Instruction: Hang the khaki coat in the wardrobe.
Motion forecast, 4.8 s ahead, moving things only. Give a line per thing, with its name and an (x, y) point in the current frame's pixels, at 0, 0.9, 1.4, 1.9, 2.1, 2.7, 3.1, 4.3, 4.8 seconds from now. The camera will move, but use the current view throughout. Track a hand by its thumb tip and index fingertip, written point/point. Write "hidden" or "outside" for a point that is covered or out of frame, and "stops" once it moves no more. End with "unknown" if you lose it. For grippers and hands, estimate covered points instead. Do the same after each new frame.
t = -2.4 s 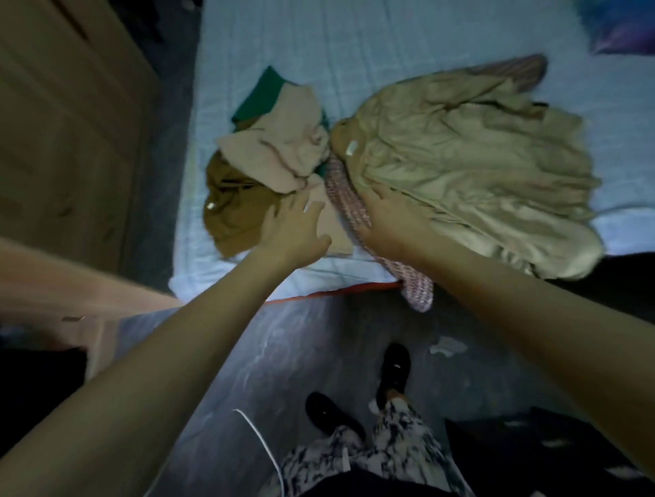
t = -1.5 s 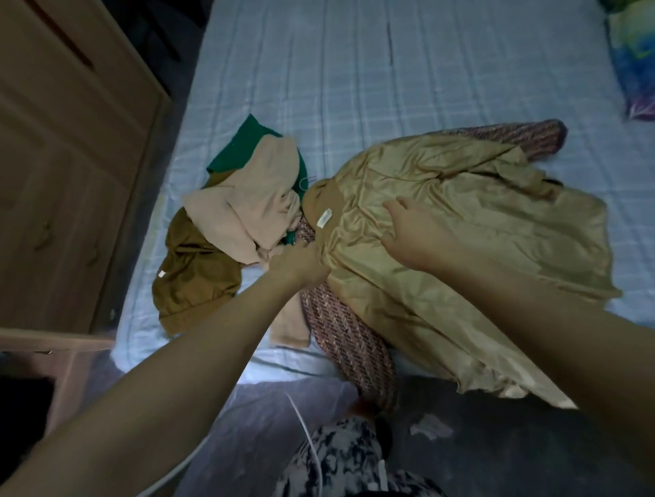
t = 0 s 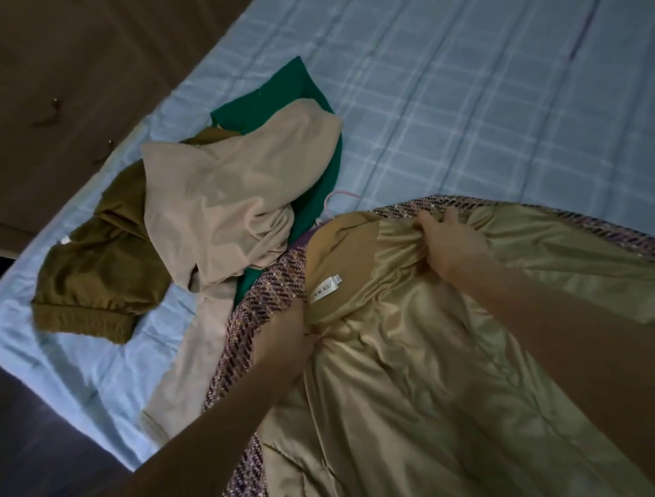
khaki coat on pink hanger: (440, 359) outside hidden hidden hidden hidden hidden hidden hidden
left hand: (320, 325)/(302, 310) (257, 396)/(271, 362) unknown
right hand: (437, 240)/(421, 209) (445, 270)/(455, 265) (433, 11)/(430, 9) unknown

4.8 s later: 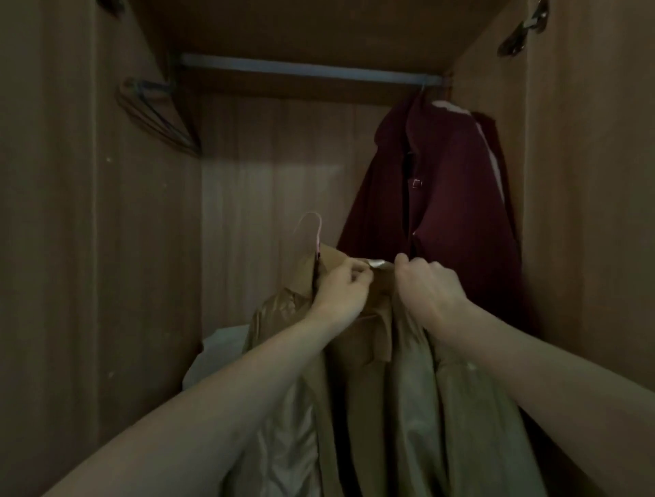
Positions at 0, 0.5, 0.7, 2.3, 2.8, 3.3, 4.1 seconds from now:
khaki coat on pink hanger: (379, 389) (387, 287) (391, 260) (440, 202) (426, 217) (408, 238) (391, 280)
left hand: (367, 267)/(374, 271) (334, 232)/(333, 222) (343, 203)/(341, 187) (411, 153)/(408, 149) unknown
right hand: (409, 268)/(402, 266) (423, 193)/(421, 192) (426, 167)/(429, 167) (444, 127)/(453, 110) unknown

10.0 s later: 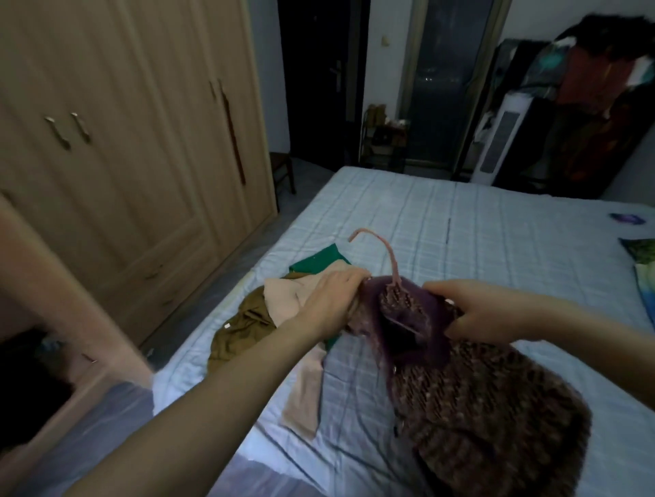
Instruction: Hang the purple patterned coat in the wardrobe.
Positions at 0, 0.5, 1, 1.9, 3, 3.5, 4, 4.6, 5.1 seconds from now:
purple patterned coat on pink hanger: (476, 400) (292, 341) outside outside outside outside outside outside outside
left hand: (357, 296)/(367, 283) (150, 236)/(165, 213) outside outside unknown
right hand: (444, 333)/(418, 315) (292, 217)/(273, 192) outside outside outside outside outside outside outside

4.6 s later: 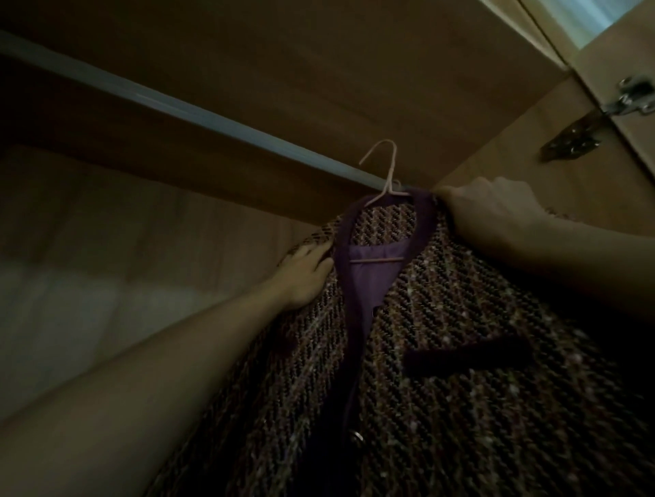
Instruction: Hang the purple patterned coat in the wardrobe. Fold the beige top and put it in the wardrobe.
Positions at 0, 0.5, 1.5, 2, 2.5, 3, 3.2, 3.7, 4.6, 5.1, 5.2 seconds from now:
purple patterned coat on pink hanger: (394, 354) (380, 371) outside outside outside outside hidden hidden hidden hidden hidden
left hand: (330, 257)/(330, 239) (333, 309)/(338, 298) outside unknown
right hand: (447, 194)/(438, 197) (415, 243)/(413, 242) outside unknown

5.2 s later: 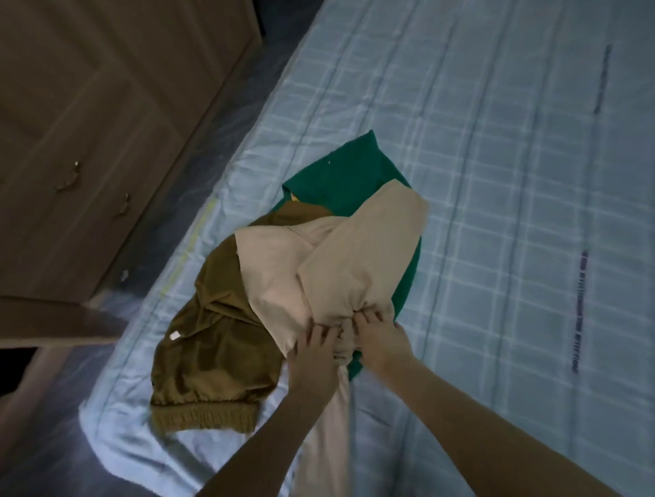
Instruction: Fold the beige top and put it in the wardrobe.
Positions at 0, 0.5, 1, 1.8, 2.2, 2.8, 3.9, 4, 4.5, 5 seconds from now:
beige long-sleeved top: (333, 277) (388, 351) outside outside outside outside outside outside outside outside
left hand: (334, 360)/(337, 328) (388, 443)/(383, 415) outside outside outside outside (638, 327)/(636, 305) (621, 325)/(617, 306) outside unknown
right hand: (359, 337)/(355, 306) (441, 416)/(444, 403) outside unknown

